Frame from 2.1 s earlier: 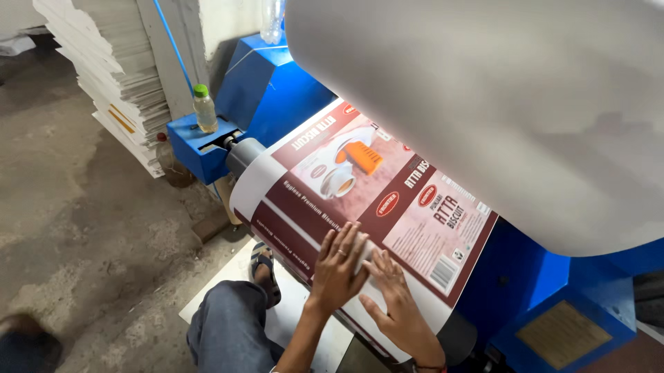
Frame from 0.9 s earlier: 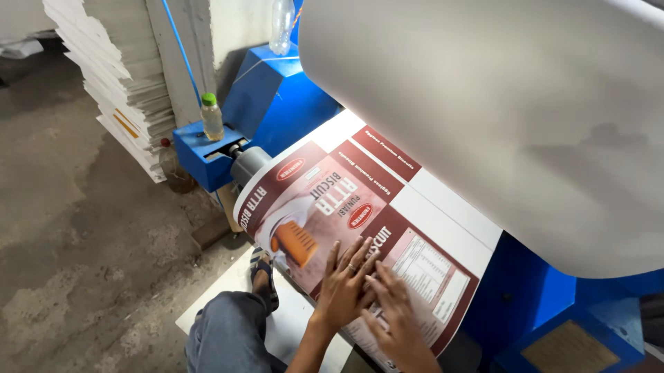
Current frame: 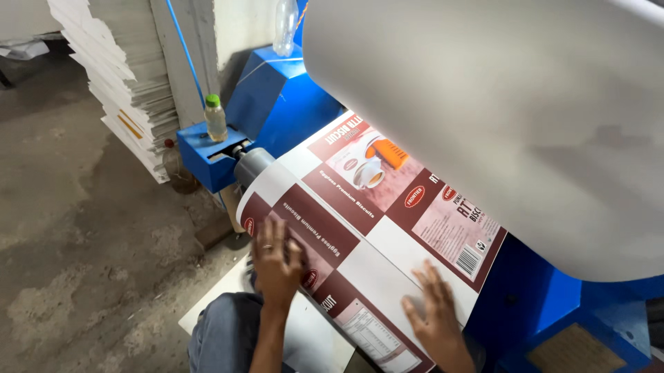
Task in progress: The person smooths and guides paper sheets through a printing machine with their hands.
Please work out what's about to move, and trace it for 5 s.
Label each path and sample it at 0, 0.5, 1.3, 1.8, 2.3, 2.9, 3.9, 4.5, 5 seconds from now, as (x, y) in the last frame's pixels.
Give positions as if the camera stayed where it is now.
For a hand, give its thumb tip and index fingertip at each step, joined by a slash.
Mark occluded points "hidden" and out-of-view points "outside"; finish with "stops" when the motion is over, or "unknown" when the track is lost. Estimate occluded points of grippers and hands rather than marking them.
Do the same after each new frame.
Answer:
left hand: (298, 241)/(287, 218) (336, 252)/(326, 224) (294, 236)/(273, 215) (348, 261)/(341, 233) (367, 266)/(366, 240) (365, 269)/(364, 242) (344, 262)/(345, 238) (352, 269)/(349, 240) (312, 249)/(305, 227)
right hand: (405, 298)/(414, 268) (382, 310)/(382, 281) (415, 295)/(417, 273) (396, 302)/(397, 282) (381, 312)/(382, 280) (368, 319)/(367, 287) (398, 306)/(402, 276) (403, 303)/(409, 273) (414, 302)/(423, 270)

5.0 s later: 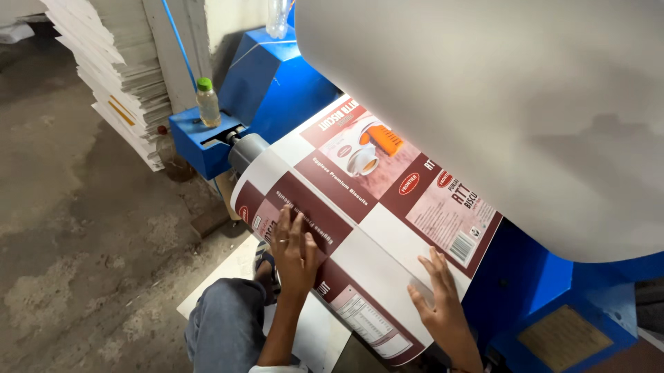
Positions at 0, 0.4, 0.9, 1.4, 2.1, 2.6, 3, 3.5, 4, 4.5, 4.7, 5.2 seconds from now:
printed biscuit packaging paper roll: (366, 222) (368, 222) (367, 222) (369, 221) (366, 221) (371, 223) (381, 214) (374, 219) stops
left hand: (309, 238)/(302, 215) (337, 244)/(327, 218) (373, 266)/(372, 233) (372, 262)/(365, 229) (366, 264)/(369, 236) (358, 255)/(355, 225) (331, 239)/(318, 212) (310, 234)/(294, 211) (301, 232)/(294, 210) (318, 237)/(313, 214) (298, 230)/(286, 208) (314, 235)/(306, 213)
right hand: (411, 289)/(421, 257) (384, 297)/(385, 267) (373, 308)/(372, 273) (383, 302)/(380, 273) (377, 299)/(374, 274) (385, 302)/(380, 282) (414, 286)/(412, 266) (410, 288)/(409, 267) (407, 287)/(408, 264) (394, 291)/(398, 261) (415, 286)/(420, 258) (398, 294)/(400, 264)

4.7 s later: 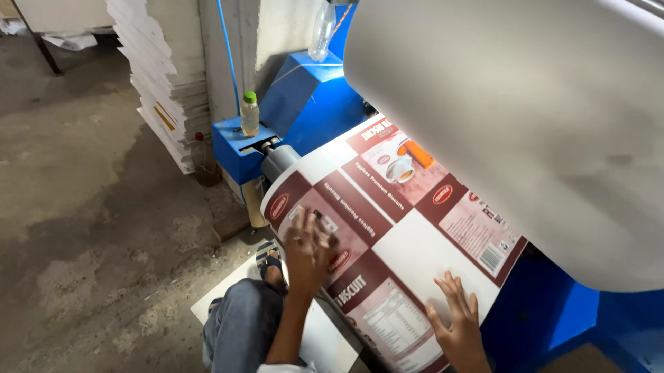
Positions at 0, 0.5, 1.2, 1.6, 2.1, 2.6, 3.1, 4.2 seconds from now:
left hand: (321, 236)/(313, 214) (336, 243)/(331, 221) (325, 242)/(317, 218) (346, 247)/(342, 224) (371, 265)/(373, 237) (376, 267)/(377, 241) (347, 247)/(339, 223) (314, 235)/(306, 213)
right hand: (429, 306)/(436, 280) (411, 312)/(416, 282) (423, 307)/(425, 283) (404, 312)/(405, 286) (386, 312)/(385, 291) (393, 313)/(391, 291) (411, 307)/(411, 284) (417, 306)/(420, 282)

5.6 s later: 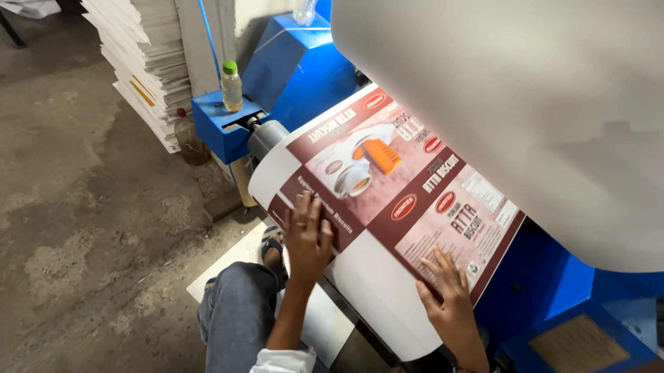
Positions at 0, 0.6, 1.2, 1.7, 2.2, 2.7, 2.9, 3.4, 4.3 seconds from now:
left hand: (324, 222)/(317, 199) (323, 224)/(310, 197) (328, 224)/(319, 199) (371, 242)/(367, 215) (366, 244)/(363, 216) (319, 220)/(305, 196) (369, 244)/(366, 217) (337, 228)/(330, 203) (376, 249)/(375, 223)
right hand: (420, 285)/(423, 262) (419, 280)/(423, 256) (405, 287)/(408, 262) (380, 296)/(378, 267) (385, 292)/(388, 264) (402, 283)/(405, 256) (376, 294)/(377, 267) (396, 288)/(395, 264) (380, 292)/(384, 263)

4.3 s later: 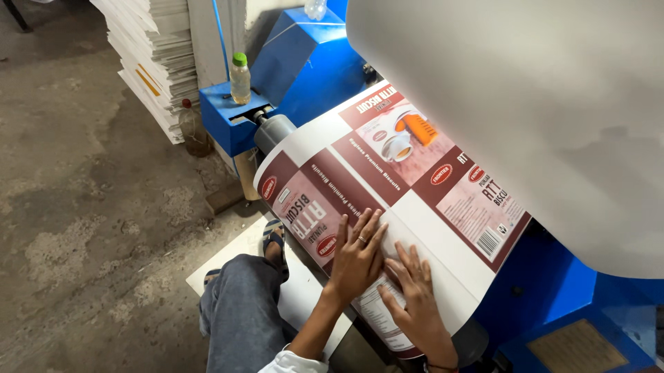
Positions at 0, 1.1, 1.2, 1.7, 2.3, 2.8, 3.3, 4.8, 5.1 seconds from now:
left hand: (380, 247)/(380, 220) (346, 230)/(343, 203) (378, 245)/(379, 219) (340, 223)/(331, 198) (345, 226)/(342, 202) (349, 225)/(344, 200) (361, 231)/(358, 204) (350, 225)/(346, 200) (380, 245)/(383, 219)
right hand: (381, 290)/(387, 261) (398, 284)/(406, 257) (384, 294)/(389, 262) (405, 282)/(411, 255) (418, 281)/(425, 256) (397, 285)/(401, 257) (390, 286)/(385, 263) (417, 280)/(416, 265) (388, 290)/(387, 271)

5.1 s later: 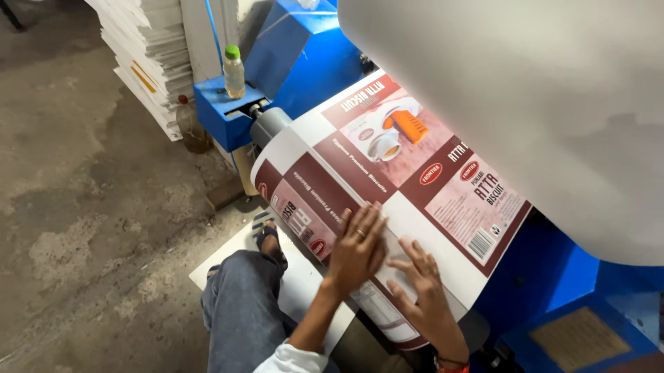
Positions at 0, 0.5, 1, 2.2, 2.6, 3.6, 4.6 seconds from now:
left hand: (381, 239)/(383, 213) (383, 237)/(384, 210) (380, 237)/(378, 207) (344, 219)/(340, 195) (352, 223)/(353, 196) (382, 241)/(383, 217) (333, 214)/(328, 192)
right hand: (390, 284)/(389, 265) (391, 285)/(391, 268) (402, 279)/(400, 264) (409, 273)/(412, 249) (400, 278)/(401, 253) (385, 282)/(389, 256) (422, 273)/(426, 249)

